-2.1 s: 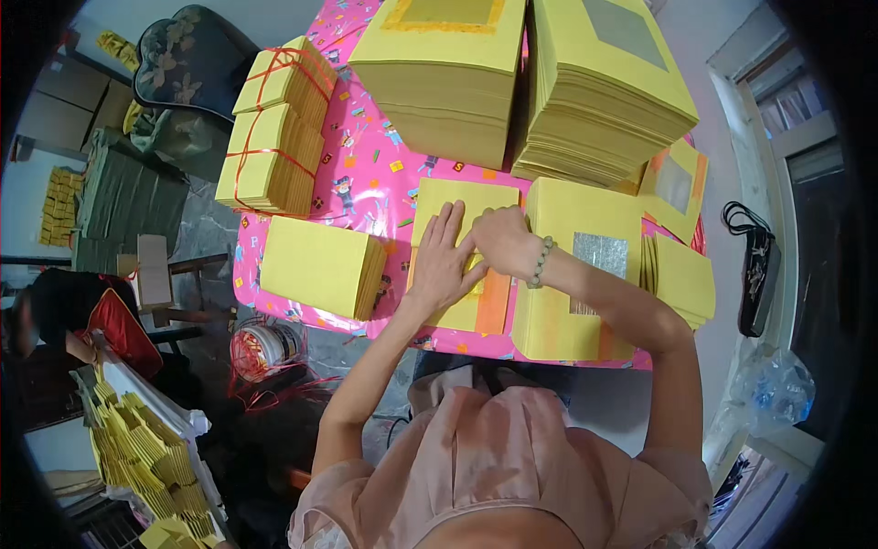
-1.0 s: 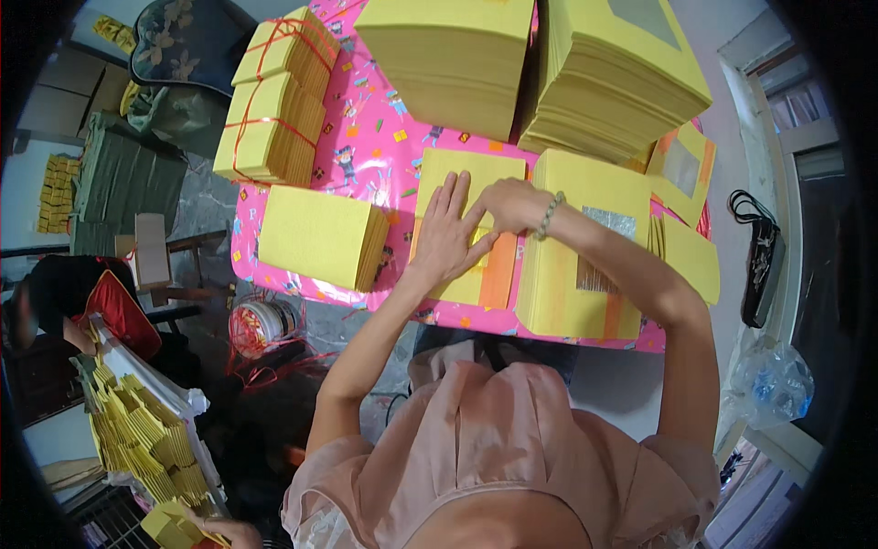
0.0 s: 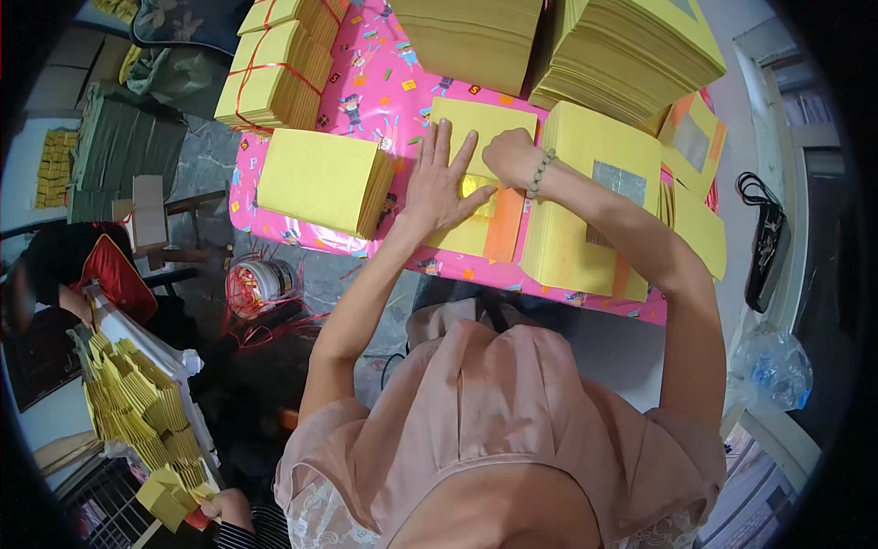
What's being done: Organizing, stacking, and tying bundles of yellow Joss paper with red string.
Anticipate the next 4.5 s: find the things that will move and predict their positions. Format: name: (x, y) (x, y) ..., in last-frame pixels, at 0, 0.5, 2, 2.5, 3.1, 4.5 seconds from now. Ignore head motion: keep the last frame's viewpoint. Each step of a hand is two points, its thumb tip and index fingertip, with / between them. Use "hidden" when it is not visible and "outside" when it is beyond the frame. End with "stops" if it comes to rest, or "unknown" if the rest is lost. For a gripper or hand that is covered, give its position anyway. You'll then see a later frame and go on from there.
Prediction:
stack of folded yellow joss paper: (324, 181) (324, 181) (323, 181) (326, 184) (326, 181) (729, 196)
yellow joss paper sheet with gold foil: (477, 162) (476, 138) (320, 170) (324, 174) hidden hidden
left hand: (491, 189)/(473, 130) (464, 172)/(444, 136) (302, 186)/(283, 187) (317, 193)/(274, 206) (314, 186)/(316, 187) (744, 154)/(715, 138)
right hand: (507, 185)/(508, 167) (499, 176)/(502, 157) (346, 150)/(357, 130) (351, 158)/(361, 137) (345, 163)/(362, 155) (706, 256)/(709, 239)

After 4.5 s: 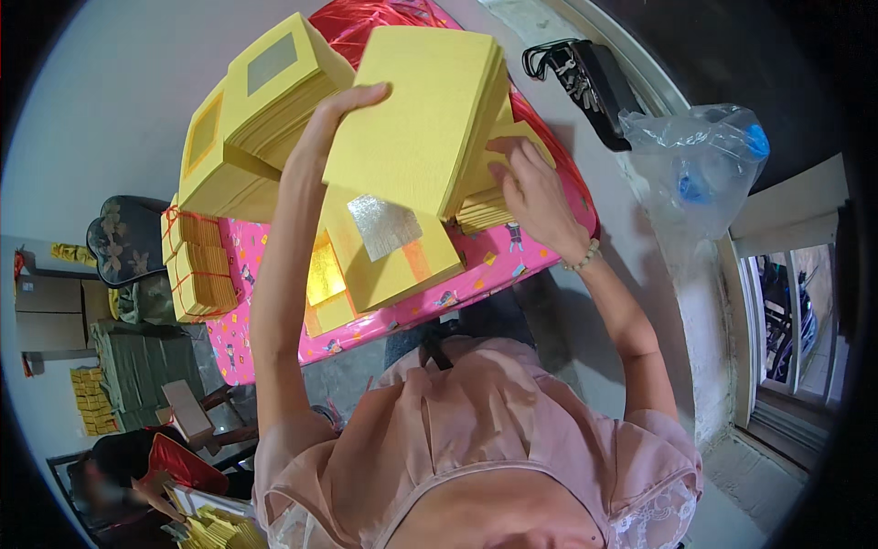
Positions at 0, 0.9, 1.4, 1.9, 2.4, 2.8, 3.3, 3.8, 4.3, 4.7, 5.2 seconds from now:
stack of folded yellow joss paper: (416, 121) (489, 153) (493, 158) (495, 159) (491, 157) (492, 158) (490, 158) (495, 160) stops
red plastic string: hidden hidden hidden hidden hidden hidden hidden hidden (577, 172) (570, 122) (491, 119)
left hand: (384, 86)/(397, 93) (490, 120)/(492, 128) (504, 123)/(498, 135) (501, 122)/(499, 134) (493, 120)/(494, 131) (493, 123)/(493, 133) (492, 116)/(493, 128) (497, 126)/(494, 133) (503, 133)/(493, 108) (503, 135)/(494, 110) (494, 131)/(495, 110)
right hand: (492, 171)/(491, 154) (498, 218)/(499, 204) (518, 216)/(551, 197) (514, 197)/(556, 205) unknown

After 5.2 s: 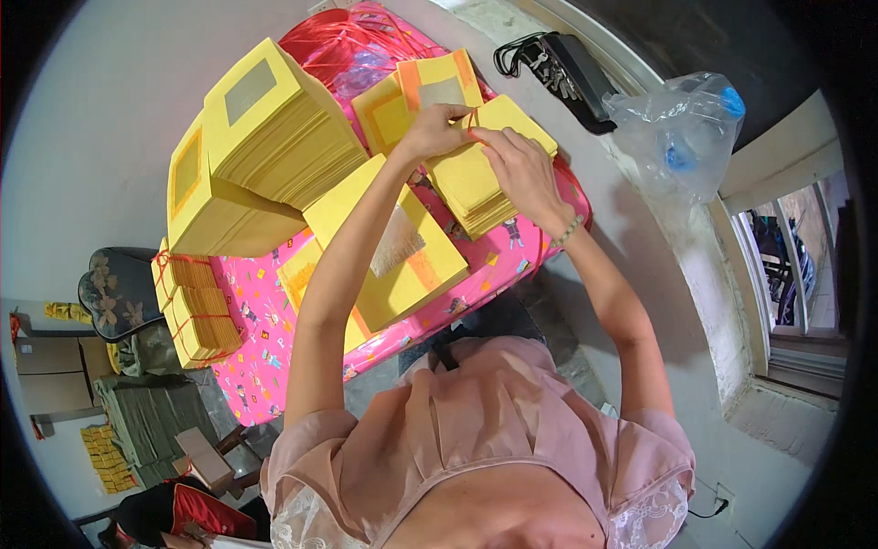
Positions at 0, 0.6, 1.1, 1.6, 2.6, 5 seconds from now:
stack of folded yellow joss paper: (487, 165) (488, 163) (497, 163) (497, 163) (489, 162) (511, 173)
red plastic string: (473, 122) (477, 142) (503, 166) (501, 166) (494, 164) (497, 196)
left hand: (477, 134)/(474, 113) (462, 110)/(458, 101) (472, 110)/(467, 108) (471, 113)/(467, 113) (462, 104)/(461, 115) (491, 130)/(497, 130)
right hand: (486, 151)/(481, 143) (498, 160)/(492, 153) (528, 207)/(533, 197) (534, 196)/(520, 192) (526, 217)/(520, 218) (568, 188)/(564, 188)

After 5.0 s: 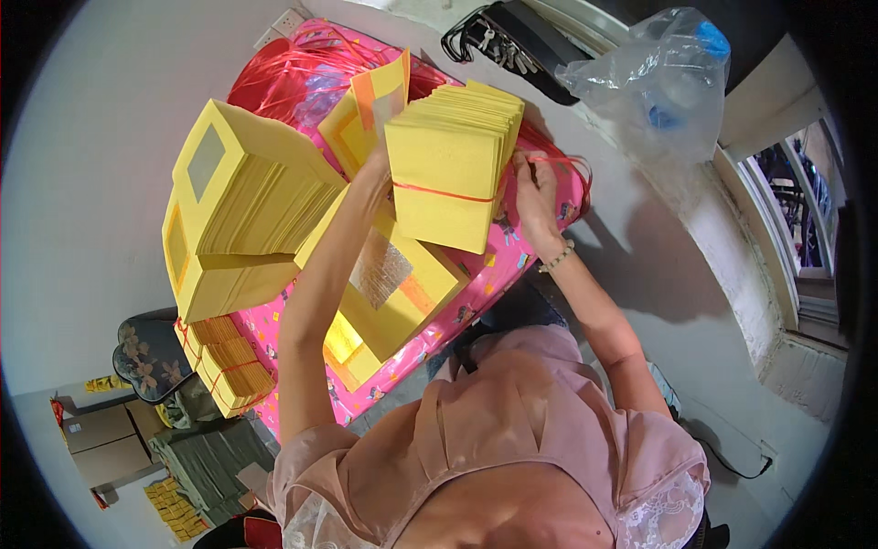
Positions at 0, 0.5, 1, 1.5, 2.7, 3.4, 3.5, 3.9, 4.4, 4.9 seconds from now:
stack of folded yellow joss paper: (450, 165) (407, 167) (410, 140) (404, 160) (447, 165) (459, 174) (458, 175) (456, 178) (450, 178) (449, 176)
red plastic string: (446, 194) (477, 86) (439, 62) (442, 85) (485, 78) (424, 94) (425, 88) (403, 129) (410, 109) (405, 109)
left hand: (413, 125)/(421, 120) (325, 125)/(336, 130) (324, 153)/(338, 153) (342, 184)/(358, 185) (376, 135)/(381, 119) (437, 111)/(443, 110) (437, 110)/(442, 107) (437, 112)/(438, 101) (424, 106)/(423, 99) (418, 109)/(418, 100)
right hand: (518, 157)/(513, 158) (455, 102)/(446, 95) (432, 78)/(432, 84) (451, 101)/(446, 106) (443, 95)/(445, 88) (428, 115)/(442, 93) (435, 112)/(450, 88) (459, 134)/(449, 132) (460, 128)/(447, 127) (463, 125)/(444, 133)

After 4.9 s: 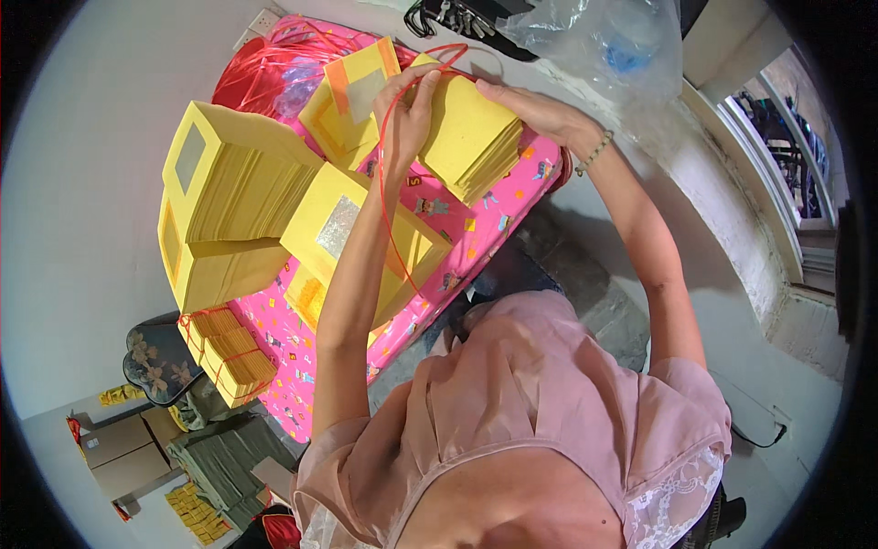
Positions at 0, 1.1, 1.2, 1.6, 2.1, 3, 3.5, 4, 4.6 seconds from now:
red plastic string: (425, 71) (451, 108) (453, 108) (450, 108) (449, 106) (458, 111) (456, 114) (444, 134) (461, 131)
left hand: (437, 72)/(438, 65) (438, 124)/(439, 116) (436, 128)/(437, 119) (425, 131)/(427, 121) (411, 110)/(418, 111) (411, 73)/(402, 83) (416, 91)/(421, 93) (392, 105)/(403, 102) (409, 106)/(419, 109)
right hand: (476, 86)/(462, 97) (484, 78)/(480, 88) (486, 79)/(481, 89) (490, 76)/(487, 84) (531, 97)/(525, 103) (519, 185)/(515, 188) (510, 182)/(508, 185) (537, 150)/(537, 154) (539, 126)/(536, 123)

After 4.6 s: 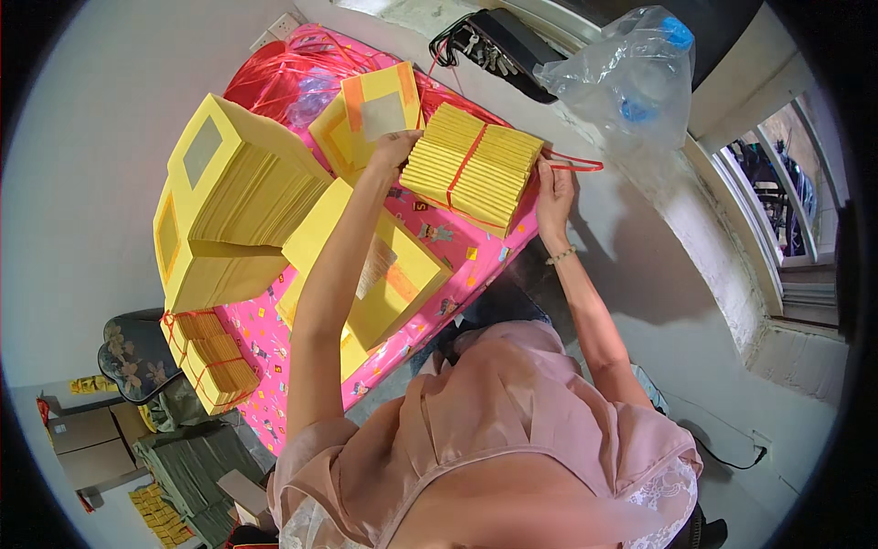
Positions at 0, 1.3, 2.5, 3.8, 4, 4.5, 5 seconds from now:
left hand: (419, 131)/(427, 135) (394, 130)/(406, 128) (429, 121)/(439, 125) (443, 127)/(442, 125) (449, 134)/(443, 131) (444, 126)/(448, 128) (432, 137)/(439, 138)
right hand: (542, 163)/(539, 159) (526, 153)/(529, 152) (427, 118)/(427, 111) (448, 148)/(458, 137) (469, 128)/(475, 123) (476, 134)/(476, 126) (503, 150)/(497, 144)

